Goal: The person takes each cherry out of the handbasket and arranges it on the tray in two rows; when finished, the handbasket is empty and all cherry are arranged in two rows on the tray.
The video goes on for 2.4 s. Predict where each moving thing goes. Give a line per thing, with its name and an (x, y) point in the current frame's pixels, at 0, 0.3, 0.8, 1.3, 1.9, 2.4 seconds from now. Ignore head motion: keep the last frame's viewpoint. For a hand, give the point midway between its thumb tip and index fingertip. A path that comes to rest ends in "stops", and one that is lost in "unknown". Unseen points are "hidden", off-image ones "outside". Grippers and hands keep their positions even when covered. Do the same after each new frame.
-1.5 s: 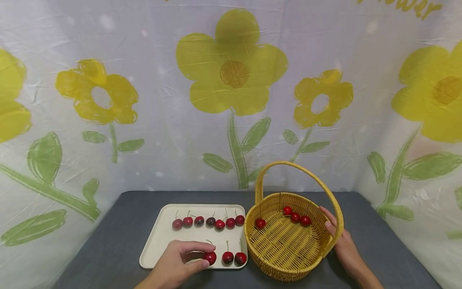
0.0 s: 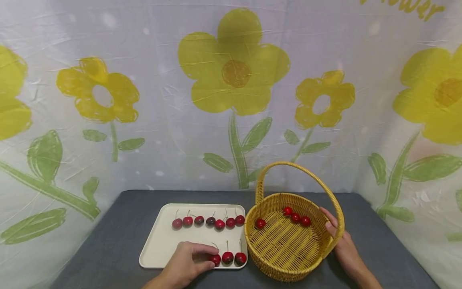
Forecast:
left hand: (214, 257) (213, 256) (206, 242) (233, 222) (282, 206) (298, 208)

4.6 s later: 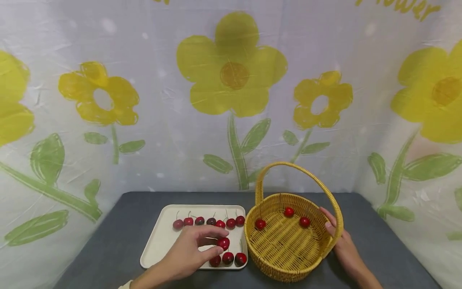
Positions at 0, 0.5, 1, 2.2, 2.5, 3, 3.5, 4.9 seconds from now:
red cherry: (224, 243) (192, 254) (194, 260) (204, 261) stops
left hand: (222, 241) (191, 251) (192, 258) (203, 259) (203, 259) (197, 252) (218, 224) (259, 224)

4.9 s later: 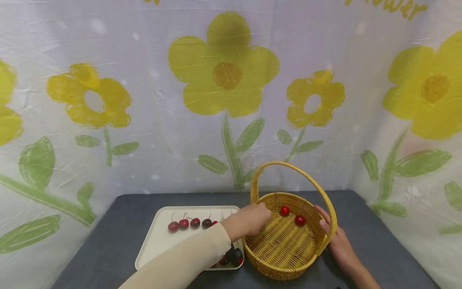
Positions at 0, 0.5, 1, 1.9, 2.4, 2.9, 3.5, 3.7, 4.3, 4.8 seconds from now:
red cherry: hidden hidden (269, 226) (191, 236) (172, 254) (185, 258) (187, 260) stops
left hand: (255, 223) (254, 226) (269, 226) (192, 232) (173, 249) (185, 253) (187, 256) (188, 257) (189, 258) (183, 247)

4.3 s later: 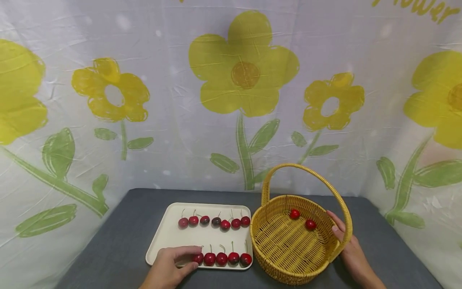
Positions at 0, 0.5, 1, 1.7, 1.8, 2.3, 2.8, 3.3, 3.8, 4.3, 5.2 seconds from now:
red cherry: (310, 225) (310, 225) (310, 225) (310, 225) (310, 225) (311, 226) (312, 227) (310, 222) (295, 233) (241, 241) (179, 253)
left hand: (198, 255) (192, 243) (227, 224) (296, 219) (301, 218) (312, 219) (305, 230) (309, 227) (296, 232) (242, 238) (181, 251)

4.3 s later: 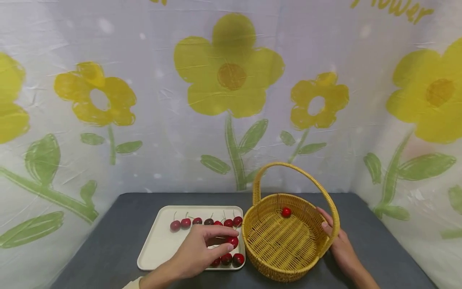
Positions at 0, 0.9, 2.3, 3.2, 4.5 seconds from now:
red cherry: (232, 242) (171, 256) (177, 258) stops
left hand: (233, 239) (173, 255) (175, 243) (269, 204) (284, 215)

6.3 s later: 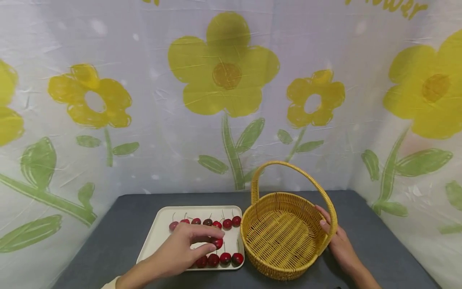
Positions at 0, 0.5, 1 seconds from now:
red cherry: (217, 242) (164, 250) (158, 254)
left hand: (217, 239) (163, 247) (157, 252)

